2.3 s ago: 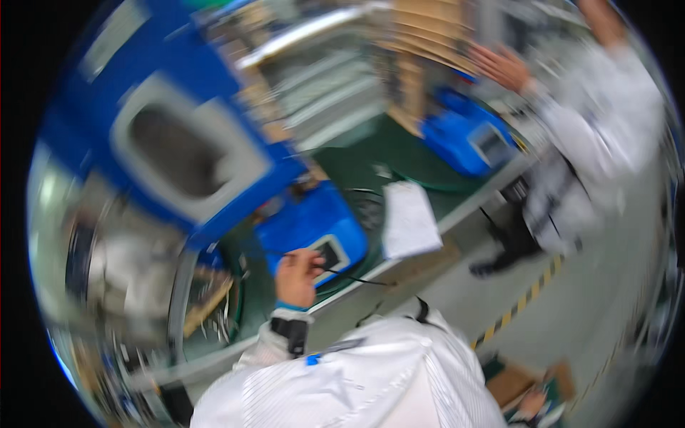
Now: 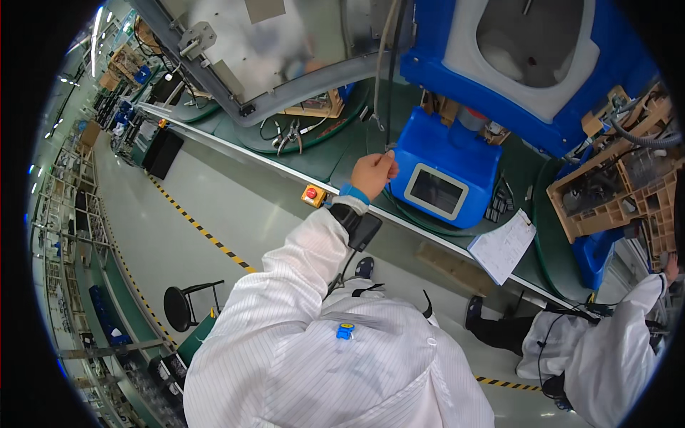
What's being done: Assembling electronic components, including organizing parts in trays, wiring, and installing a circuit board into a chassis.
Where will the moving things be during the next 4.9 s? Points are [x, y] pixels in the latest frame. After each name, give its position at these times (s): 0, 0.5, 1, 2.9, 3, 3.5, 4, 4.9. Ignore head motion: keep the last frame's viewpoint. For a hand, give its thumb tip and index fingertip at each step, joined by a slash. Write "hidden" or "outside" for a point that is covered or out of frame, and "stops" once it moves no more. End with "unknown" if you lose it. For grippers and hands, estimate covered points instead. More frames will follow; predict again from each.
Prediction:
grey braided cable: [381, 59] [381, 59] [386, 58] [338, 68] [338, 78] [371, 93] [338, 104] [297, 99]
black clip-on ferrite core: hidden hidden hidden [499, 228] [506, 234] [444, 197] [329, 204] [309, 206]
left hand: [393, 154]/[397, 164] [365, 144]/[368, 145] [378, 151]/[382, 149] [308, 195]/[311, 178] [311, 196]/[315, 180] [347, 217]/[349, 216] [324, 213]/[334, 221] [312, 227]/[319, 208]
right hand: [451, 368]/[451, 369] [435, 296]/[433, 298] [497, 250]/[500, 249] [499, 227]/[499, 227] [509, 226]/[507, 230] [449, 198]/[438, 189] [333, 210]/[322, 198] [300, 224]/[297, 202]

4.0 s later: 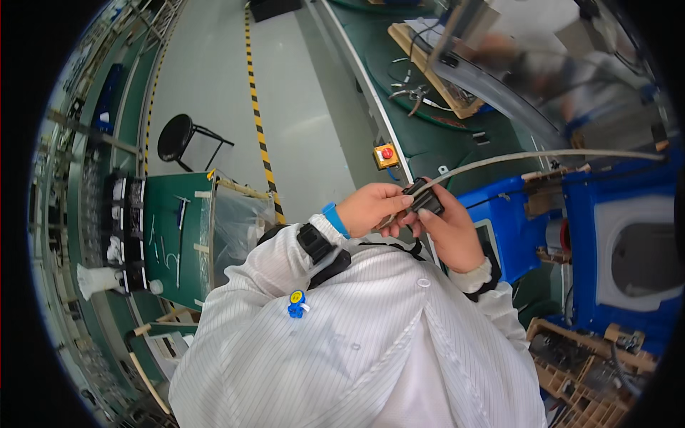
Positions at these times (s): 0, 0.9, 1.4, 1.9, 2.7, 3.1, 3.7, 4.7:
grey braided cable: [530, 154] [530, 129] [532, 99] hidden hidden hidden hidden hidden
black clip-on ferrite core: [424, 199] [422, 195] [417, 176] [481, 11] hidden hidden hidden hidden
left hand: [409, 198]/[408, 211] [403, 210]/[419, 198] [403, 197]/[412, 188] [448, 70]/[478, 48] unknown
right hand: [426, 209]/[420, 186] [400, 202]/[412, 178] [398, 191]/[406, 165] [526, 43]/outside unknown

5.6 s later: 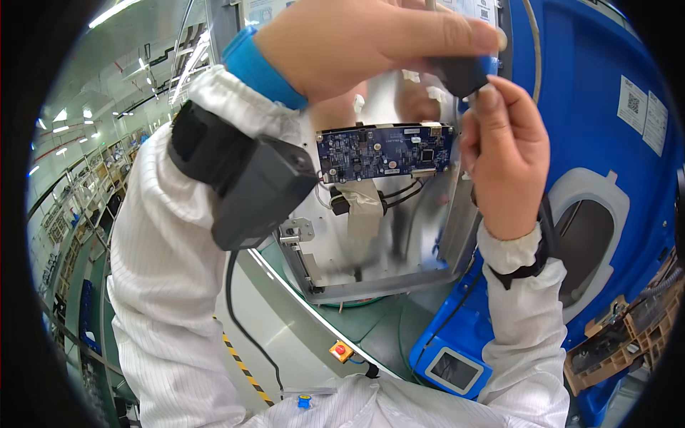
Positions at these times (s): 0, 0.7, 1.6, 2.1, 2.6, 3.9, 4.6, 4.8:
grey braided cable: [536, 43] [542, 45] [555, 60] [553, 59] [514, 33] [500, 21] [510, 20] [517, 27]
black clip-on ferrite core: [462, 72] [472, 53] [492, 76] [490, 70] [435, 64] [460, 75] stops
hinged metal door panel with circuit board: [380, 160] [380, 160] [380, 160] [380, 160] [386, 163] [401, 186] [398, 186] [394, 187]
left hand: [521, 62]/outside [507, 25]/[481, 1] [448, 99]/[469, 54] [431, 92]/[437, 37] [318, 298]/[304, 266] [332, 327]/[333, 322] stops
right hand: [489, 92]/[471, 82] [499, 95]/[506, 77] [483, 124]/[492, 94] [472, 117]/[486, 89] [449, 120]/[457, 83] [446, 109]/[470, 108] [448, 100]/[464, 112] [447, 102]/[462, 112]

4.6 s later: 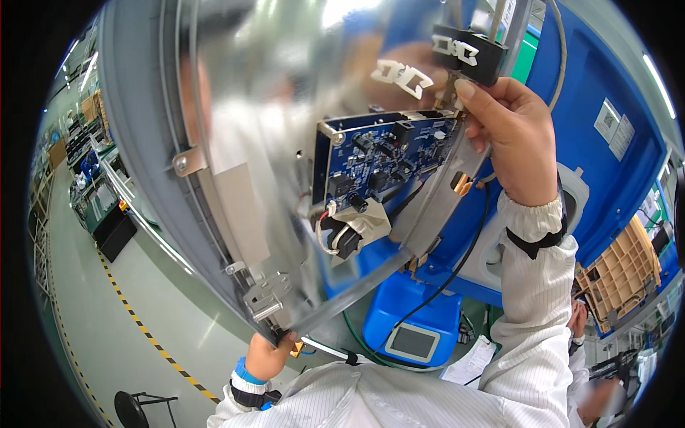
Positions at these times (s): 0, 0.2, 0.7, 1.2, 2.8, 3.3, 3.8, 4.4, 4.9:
grey braided cable: [562, 37] [565, 46] [556, 56] [540, 16] [585, 69] [576, 56] [575, 62] [558, 32] [575, 57]
black clip-on ferrite core: [478, 58] [482, 58] [478, 63] [467, 66] [482, 60] [476, 69] [467, 64] [470, 62] [475, 65]
hinged metal door panel with circuit board: [348, 166] [346, 166] [338, 166] [370, 142] stops
left hand: [291, 336]/[293, 333] [289, 335]/[291, 331] [287, 335]/[287, 326] [279, 356]/[274, 339] [496, 12]/outside [506, 29]/[471, 26] [485, 27]/[459, 26] [494, 23]/[473, 17] [496, 18]/[491, 7]
right hand: [468, 84]/[470, 97] [467, 85]/[469, 97] [457, 94]/[460, 102] [451, 95]/[456, 106] unknown

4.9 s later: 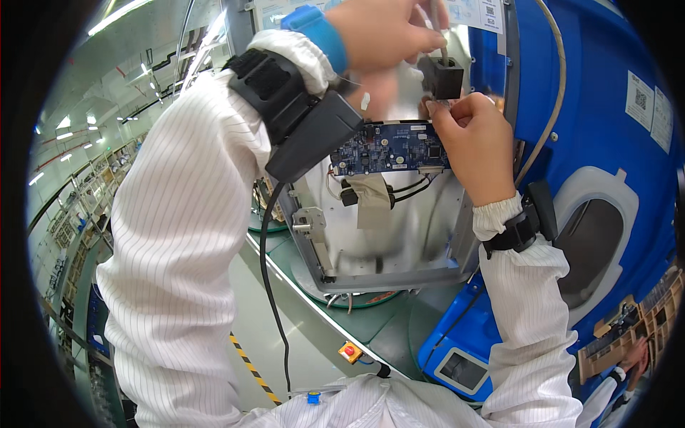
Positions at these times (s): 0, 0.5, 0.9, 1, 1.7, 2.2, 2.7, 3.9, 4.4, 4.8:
grey braided cable: [557, 34] [563, 40] [531, 39] [526, 39] [521, 33] [538, 60] [508, 160] stops
black cable: [460, 318] [460, 318] [460, 318] [460, 318] [460, 318] [460, 318] [460, 318] [424, 333] [393, 335] [389, 349]
left hand: [437, 36]/[434, 28] [443, 8]/[432, 5] [422, 20]/[418, 17] [415, 26]/[412, 25] [411, 45]/[406, 41] [416, 32]/[419, 38] [334, 56]/[320, 13] [417, 367]/[420, 377] [391, 352]/[393, 357] [374, 354]/[381, 376]
right hand: [433, 104]/[450, 116] [433, 99]/[446, 92] [435, 99]/[450, 103] [433, 98]/[451, 108] [429, 97]/[445, 108] [430, 103]/[447, 112] [544, 223]/[527, 211] [435, 410]/[424, 412] [459, 377]/[458, 362] [403, 392]/[387, 381]

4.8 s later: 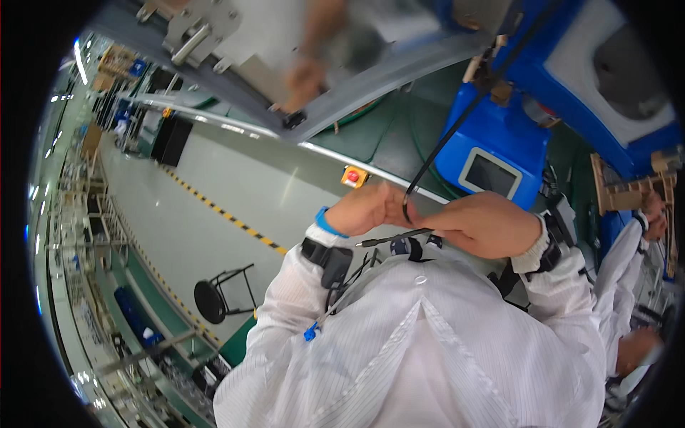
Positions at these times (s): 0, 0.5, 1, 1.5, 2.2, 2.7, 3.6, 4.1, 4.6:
black clip-on ferrite core: hidden hidden hidden hidden [539, 210] [420, 216] [380, 229] [393, 242] [396, 252]
black cable: [420, 173] [409, 144] [438, 113] [471, 124] [427, 156] [437, 150] [408, 156] [413, 178] [430, 190]
left hand: [392, 183]/[411, 212] [383, 214]/[394, 225] [404, 220]/[407, 223] [431, 241]/[430, 249] [403, 216]/[400, 207] [406, 216]/[392, 197] [373, 240]/[366, 229] [376, 256]/[372, 249] [396, 263]/[390, 267]
right hand: [449, 231]/[423, 219] [456, 198]/[450, 201] [528, 187]/[532, 193] [519, 186]/[531, 196] [546, 205]/[537, 199] [415, 219]/[399, 210] [380, 230]/[364, 219] [411, 264]/[379, 232] [392, 268]/[380, 236]

